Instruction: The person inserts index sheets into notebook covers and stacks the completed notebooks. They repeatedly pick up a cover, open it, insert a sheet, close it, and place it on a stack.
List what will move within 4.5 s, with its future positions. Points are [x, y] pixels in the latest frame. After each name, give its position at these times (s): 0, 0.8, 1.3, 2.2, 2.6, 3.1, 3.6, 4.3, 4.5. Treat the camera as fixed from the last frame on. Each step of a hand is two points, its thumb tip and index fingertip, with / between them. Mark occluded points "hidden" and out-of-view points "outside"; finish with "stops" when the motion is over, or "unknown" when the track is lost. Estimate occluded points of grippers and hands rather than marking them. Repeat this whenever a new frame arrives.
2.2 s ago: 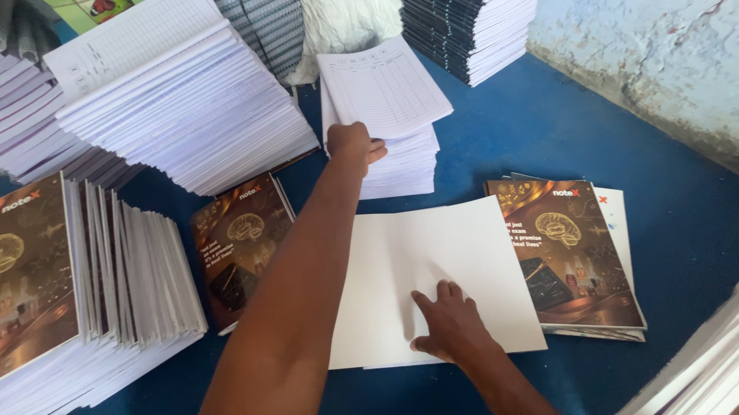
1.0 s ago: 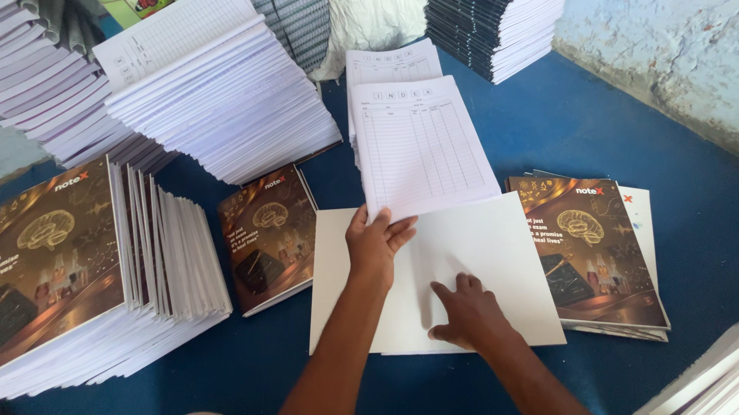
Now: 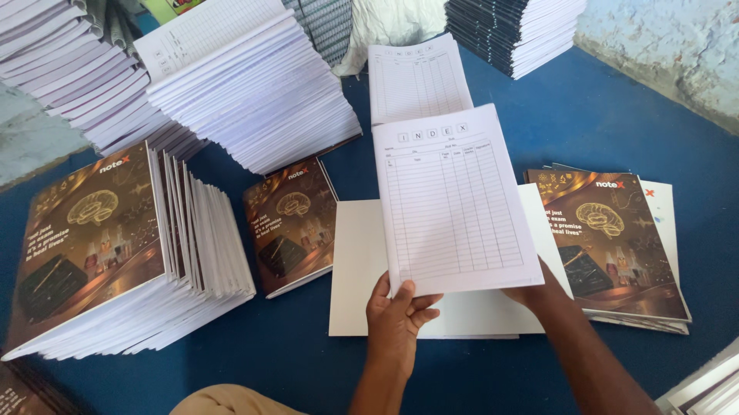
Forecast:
brown noteX notebook cover: [364, 265] [364, 265] [364, 265] [416, 277] [418, 280] [410, 279] [404, 281] stops
white index sheet bundle: [454, 198] [474, 234] [488, 233] [505, 238] [509, 242] [506, 243] [496, 245] stops
left hand: [411, 278]/[413, 269] [428, 301]/[430, 291] [440, 308]/[440, 300] [346, 291]/[336, 281] [339, 304]/[326, 296] [338, 295]/[340, 283] [334, 293]/[333, 280] stops
right hand: [482, 258]/[484, 244] [498, 234]/[502, 233] [509, 250]/[509, 234] [525, 253]/[525, 239] [529, 258]/[527, 246] [524, 255]/[524, 243] [514, 258]/[513, 246] stops

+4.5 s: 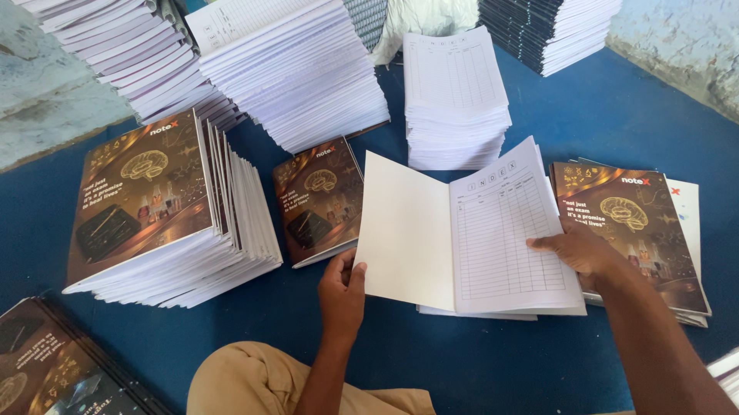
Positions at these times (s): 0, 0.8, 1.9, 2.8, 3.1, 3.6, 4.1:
brown noteX notebook cover: [432, 239] [429, 236] [426, 225] [456, 207] [463, 212] [474, 223] [477, 228]
white index sheet bundle: [512, 231] [508, 231] [502, 232] [498, 238] [503, 243] hidden hidden
left hand: [362, 262]/[361, 248] [380, 261]/[378, 249] [430, 283]/[421, 272] [444, 297]/[442, 268] [443, 295]/[442, 270] [443, 302]/[441, 275] [447, 307]/[445, 275]
right hand: [530, 243]/[530, 233] [526, 242]/[529, 231] [519, 241]/[522, 229] [509, 245]/[512, 233] [506, 251]/[512, 239] [509, 244]/[499, 254] [523, 226]/[514, 234]

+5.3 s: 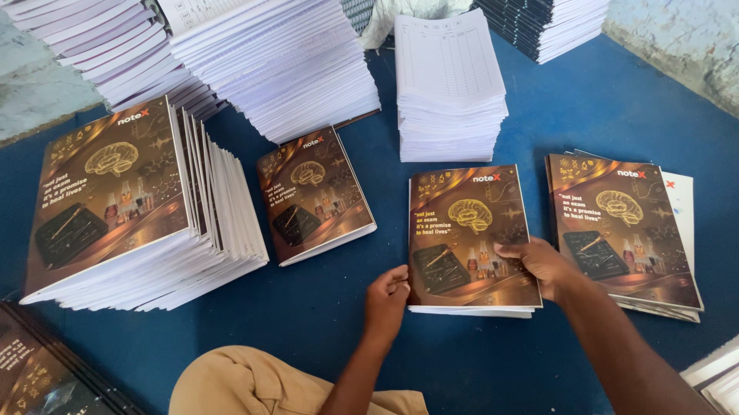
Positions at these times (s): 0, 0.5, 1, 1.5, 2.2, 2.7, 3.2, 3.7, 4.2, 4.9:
brown noteX notebook cover: [471, 239] [470, 241] [461, 242] [462, 236] [465, 229] [448, 233] [442, 236] [392, 220] [338, 204] [305, 188]
left hand: [406, 283]/[407, 265] [407, 273]/[414, 258] [413, 280]/[409, 257] [412, 279]/[408, 255] [399, 268]/[421, 264] [423, 285]/[439, 288] [428, 291]/[436, 290] [391, 277]/[401, 274] [349, 251]/[356, 246] [314, 224]/[318, 223]
right hand: [495, 248]/[497, 251] [493, 247]/[494, 250] [486, 249]/[496, 251] [492, 241]/[509, 236] [499, 230]/[498, 225] [484, 233]/[482, 226] [478, 239]/[475, 230] [476, 236]/[465, 246] [467, 249]/[464, 249] [467, 249]/[464, 250]

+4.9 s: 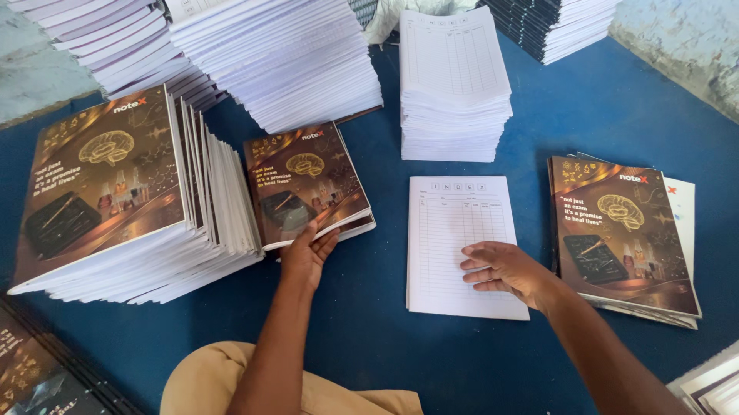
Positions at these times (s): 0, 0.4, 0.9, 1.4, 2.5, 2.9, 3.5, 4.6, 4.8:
left hand: [314, 222]/[318, 221] [315, 224]/[322, 224] [314, 217]/[319, 230] [313, 228]/[323, 244] [350, 241]/[357, 259] [427, 290]/[429, 272] [425, 301]/[426, 287] stops
right hand: [470, 252]/[466, 252] [470, 250]/[464, 252] [468, 252]/[465, 252] [465, 253]/[463, 254] [463, 259]/[461, 261] [463, 263]/[461, 263] [470, 258]/[466, 255] [533, 236]/[559, 221] [539, 241]/[583, 219]

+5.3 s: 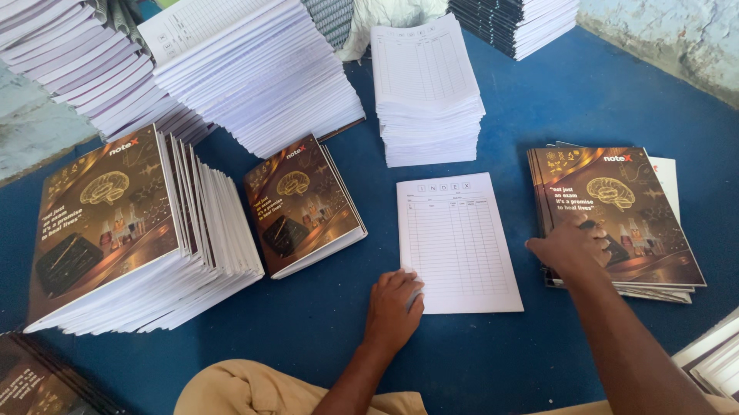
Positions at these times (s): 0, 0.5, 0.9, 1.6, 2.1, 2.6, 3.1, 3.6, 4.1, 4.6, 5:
brown noteX notebook cover: [618, 214] [604, 219] [597, 220] [563, 235] [538, 235] [513, 235] [499, 240] [482, 241] [482, 233] [479, 230] [476, 226]
left hand: [420, 297]/[421, 284] [420, 297]/[421, 283] [421, 298]/[421, 284] [423, 301]/[424, 293] [467, 310]/[458, 290] [483, 297]/[480, 286] [448, 301]/[454, 286] [435, 303]/[442, 289] [434, 301]/[436, 285] [443, 308]/[418, 281] [443, 314]/[419, 280]
right hand: [527, 244]/[588, 214] [533, 259]/[559, 235] [528, 255]/[547, 238] [497, 269]/[513, 269] [480, 274]/[493, 263] [458, 275]/[478, 261] [468, 266]/[484, 248] [513, 275]/[535, 287] [532, 267]/[544, 254] [524, 262]/[547, 232] [527, 259]/[544, 226]

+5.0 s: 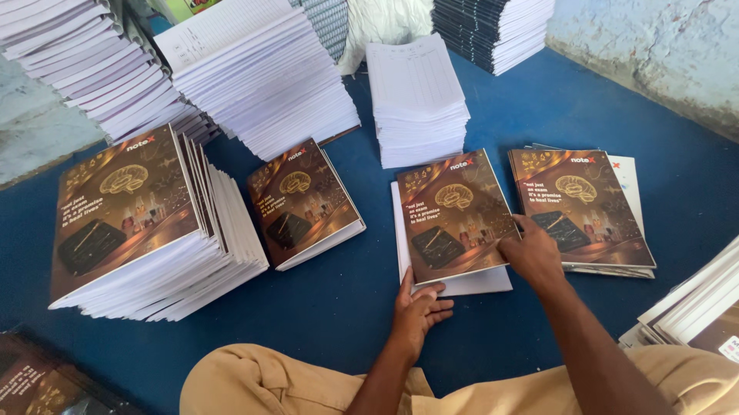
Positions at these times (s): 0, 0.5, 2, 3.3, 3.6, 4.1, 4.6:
brown noteX notebook cover: [458, 217] [461, 217] [429, 224] [416, 222] [415, 223] [412, 228] [415, 233]
left hand: [432, 296]/[409, 269] [436, 298]/[410, 270] [420, 278]/[414, 269] [400, 275]/[441, 289] [397, 277]/[440, 289] [387, 275]/[423, 295] [376, 275]/[402, 300]
right hand: [503, 244]/[516, 216] [504, 233]/[515, 213] [423, 249]/[419, 238] [409, 291]/[409, 268] [410, 290]/[413, 273] [410, 290]/[417, 275] [413, 280]/[424, 269]

